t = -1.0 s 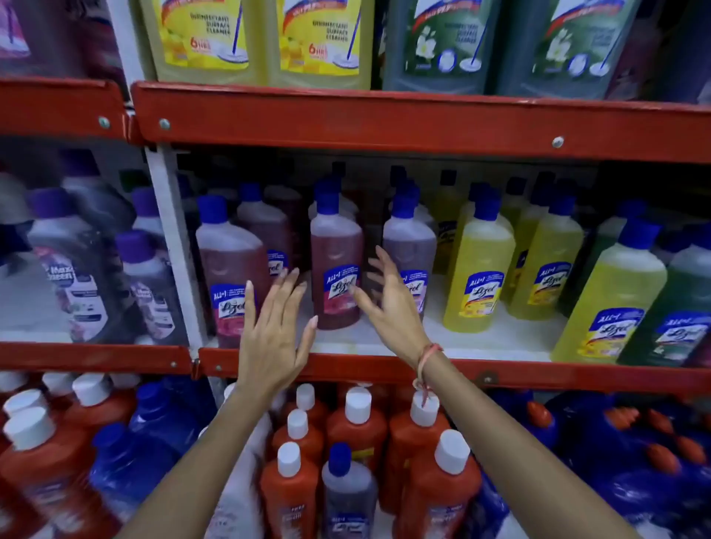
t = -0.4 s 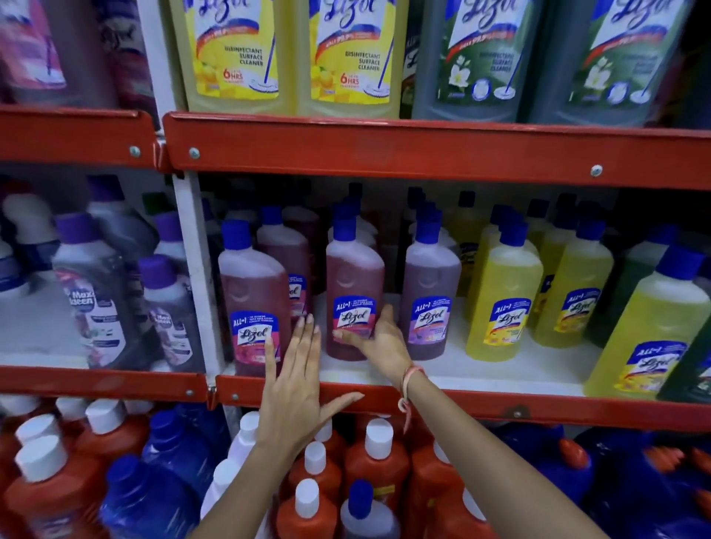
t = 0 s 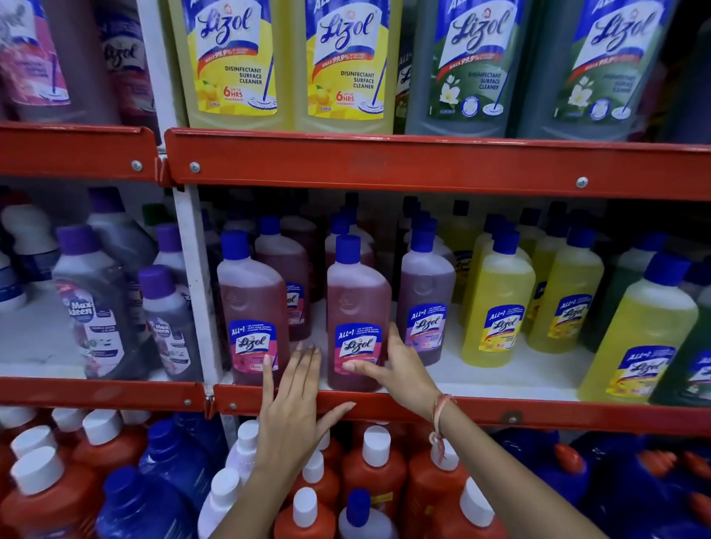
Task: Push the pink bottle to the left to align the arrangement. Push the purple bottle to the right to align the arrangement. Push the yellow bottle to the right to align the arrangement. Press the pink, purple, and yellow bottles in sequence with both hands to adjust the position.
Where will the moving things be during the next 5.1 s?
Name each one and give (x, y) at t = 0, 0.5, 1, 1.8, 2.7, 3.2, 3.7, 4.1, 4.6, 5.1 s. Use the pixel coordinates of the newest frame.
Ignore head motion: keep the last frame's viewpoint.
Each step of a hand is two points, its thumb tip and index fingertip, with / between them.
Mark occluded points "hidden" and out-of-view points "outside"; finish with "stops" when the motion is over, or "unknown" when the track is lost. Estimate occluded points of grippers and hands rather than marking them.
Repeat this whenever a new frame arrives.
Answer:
purple Lizol bottle: (425, 300) (425, 300) (424, 304) (437, 324) stops
yellow Lizol bottle: (498, 301) (498, 301) (498, 301) (498, 301) (501, 304) (516, 328) stops
left hand: (349, 400)/(313, 359) (344, 404)/(312, 364) (344, 403)/(313, 364) (344, 404)/(313, 374) (346, 401)/(312, 371) (345, 404)/(312, 372) (351, 400)/(321, 365) (326, 382)/(331, 350) (315, 365)/(333, 343) (298, 366)/(321, 341)
right hand: (343, 365)/(369, 333) (374, 364)/(393, 326) (402, 344)/(432, 311) (432, 378)/(438, 338) (487, 335)/(501, 309) (505, 368)/(507, 338) (522, 347)/(564, 322) (395, 383)/(402, 349) (367, 393)/(377, 347) (354, 391)/(367, 347)

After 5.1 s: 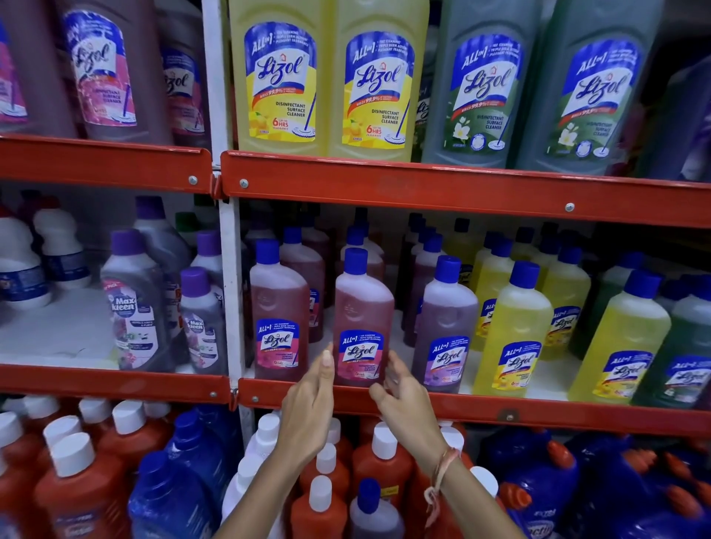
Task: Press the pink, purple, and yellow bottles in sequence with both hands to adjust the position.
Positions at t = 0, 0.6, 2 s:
left hand: (326, 357)/(340, 339) (377, 363)/(386, 349) (508, 358)/(509, 347)
right hand: (369, 384)/(380, 346) (459, 354)/(461, 343) (559, 349)/(534, 340)

